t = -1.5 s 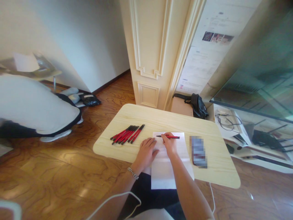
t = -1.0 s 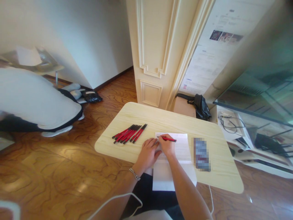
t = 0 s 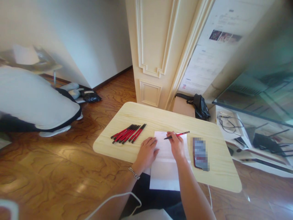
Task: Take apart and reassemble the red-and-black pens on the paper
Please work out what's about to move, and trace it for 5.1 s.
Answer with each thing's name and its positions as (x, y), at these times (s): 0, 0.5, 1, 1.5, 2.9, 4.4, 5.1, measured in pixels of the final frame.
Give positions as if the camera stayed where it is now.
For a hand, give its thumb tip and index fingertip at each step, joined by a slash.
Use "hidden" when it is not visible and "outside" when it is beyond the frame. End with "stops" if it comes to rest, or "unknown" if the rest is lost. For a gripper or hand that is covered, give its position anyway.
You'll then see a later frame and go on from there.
red-and-black pen: (177, 135) (186, 140) (182, 140) (174, 144) (194, 128) (196, 130) (196, 130)
left hand: (158, 149)/(159, 141) (156, 146)/(158, 140) (168, 151)/(169, 149) (174, 144)/(175, 144) (165, 146)/(164, 143) (165, 156)/(161, 157) (160, 155)/(159, 159)
right hand: (172, 133)/(169, 136) (194, 134)/(185, 142) (194, 133)/(192, 133) (179, 153)/(177, 152) (193, 130)/(193, 132) (170, 158)/(170, 152) (173, 149)/(171, 150)

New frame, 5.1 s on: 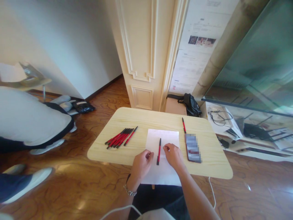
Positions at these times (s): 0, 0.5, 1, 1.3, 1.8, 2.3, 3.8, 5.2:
red-and-black pen (barrel): (159, 152) (161, 153) (159, 154) (159, 153) (160, 159) (160, 161) (160, 161) (155, 164)
left hand: (154, 153)/(153, 157) (154, 152)/(155, 154) (162, 151)/(163, 152) (163, 152)/(162, 155) (162, 152)/(164, 155) (162, 152)/(165, 156) (162, 152)/(165, 152) (158, 154)/(159, 152)
right hand: (165, 147)/(164, 148) (160, 142)/(162, 146) (162, 143)/(159, 141) (162, 140)/(159, 145) (164, 140)/(160, 142) (162, 142)/(161, 144) (162, 143)/(161, 143) (162, 135)/(161, 134)

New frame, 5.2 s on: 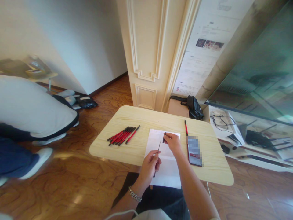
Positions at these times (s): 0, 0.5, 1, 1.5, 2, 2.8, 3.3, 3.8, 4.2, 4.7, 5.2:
red-and-black pen (barrel): (156, 164) (153, 163) (158, 164) (155, 164) (159, 165) (159, 162) (161, 163) (160, 163) (162, 160) (169, 146) (168, 146)
black pen tip section: (164, 139) (156, 140) stops
thin ink refill: (159, 146) (153, 146) (160, 146) (157, 147) (167, 141) (161, 142) stops
right hand: (164, 135)/(163, 135) (157, 138)/(158, 141) (163, 137)/(162, 141) (161, 140)/(162, 143) (167, 139)/(165, 141) (163, 144)/(159, 147) (164, 147)/(161, 147) (165, 142)/(164, 143) (165, 154)/(164, 152) (170, 145)/(170, 143) (171, 143)/(170, 145)

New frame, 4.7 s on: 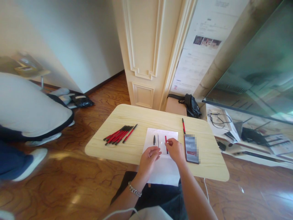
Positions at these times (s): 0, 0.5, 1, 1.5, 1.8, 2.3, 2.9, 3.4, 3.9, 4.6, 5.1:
red-and-black pen (barrel): (167, 145) (166, 145) (166, 145) (165, 144) (167, 143) (159, 148) (154, 149) (157, 150) (156, 151) (153, 151) (156, 152)
thin ink refill: (158, 141) (158, 141) (158, 141) (158, 141) (158, 141) (158, 141) (158, 141) (158, 141) (158, 141) (160, 138) (165, 136)
left hand: (160, 151)/(159, 149) (157, 150)/(156, 150) (150, 149)/(148, 147) (151, 150)/(150, 147) (154, 150)/(153, 149) (161, 151)/(161, 148) (156, 150)/(156, 149) (160, 152)/(159, 149) (158, 153)/(158, 149) (156, 152)/(156, 149) (161, 154)/(161, 149)
right hand: (167, 143)/(167, 142) (168, 141)/(168, 144) (172, 145)/(171, 145) (164, 141)/(167, 142) (166, 140)/(167, 142) (162, 145)/(159, 147) (164, 142)/(162, 143) (164, 142)/(161, 141) (163, 140)/(160, 139) (160, 137)/(160, 139) (167, 133)/(166, 132)

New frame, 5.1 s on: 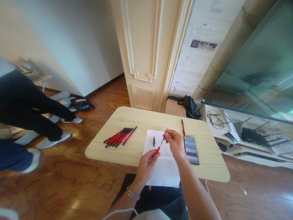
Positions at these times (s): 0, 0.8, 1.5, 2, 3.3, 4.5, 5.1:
red-and-black pen (barrel): (156, 153) (154, 154) (153, 154) (150, 153) (154, 155) (150, 154) (155, 155)
black pen tip section: (154, 142) (154, 142) (154, 142) (154, 142) (154, 142) (151, 139) (165, 132)
thin ink refill: (164, 137) (159, 143) (156, 143) (151, 143) (159, 143) (153, 142) (160, 142)
left hand: (160, 154)/(160, 150) (159, 155)/(160, 151) (156, 155)/(157, 151) (153, 154)/(153, 150) (158, 156)/(159, 152) (153, 156)/(154, 152) (158, 156)/(159, 152)
right hand: (166, 134)/(165, 133) (161, 144)/(160, 145) (159, 144)/(158, 142) (158, 140)/(157, 140) (163, 135)/(162, 135) (151, 141)/(153, 141) (166, 131)/(165, 129)

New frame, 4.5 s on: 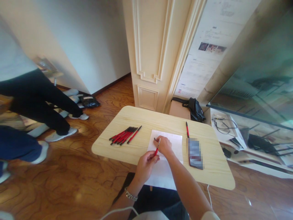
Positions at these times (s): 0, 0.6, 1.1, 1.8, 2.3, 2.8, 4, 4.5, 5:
red-and-black pen (barrel): (154, 155) (159, 156) (159, 155) (162, 160) (164, 158) (163, 160) (163, 161) (162, 154) (173, 148)
black pen tip section: (155, 140) (170, 133) (167, 139) (167, 146) (168, 147) (167, 148) (167, 150) (162, 142) (165, 153)
thin ink refill: (159, 143) (165, 143) (164, 146) hidden hidden hidden hidden hidden hidden
left hand: (158, 156)/(158, 153) (163, 157)/(163, 153) (163, 157)/(163, 154) (165, 157)/(166, 157) (167, 158)/(166, 158) (166, 159)/(166, 158) (168, 160)/(166, 160) (165, 154)/(164, 153) (170, 156)/(168, 149)
right hand: (156, 141)/(157, 141) (172, 133)/(171, 130) (169, 137)/(168, 135) (169, 145)/(168, 144) (170, 144)/(167, 144) (170, 143)/(166, 143) (169, 144)/(165, 145) (172, 146)/(169, 144) (183, 144)/(180, 144)

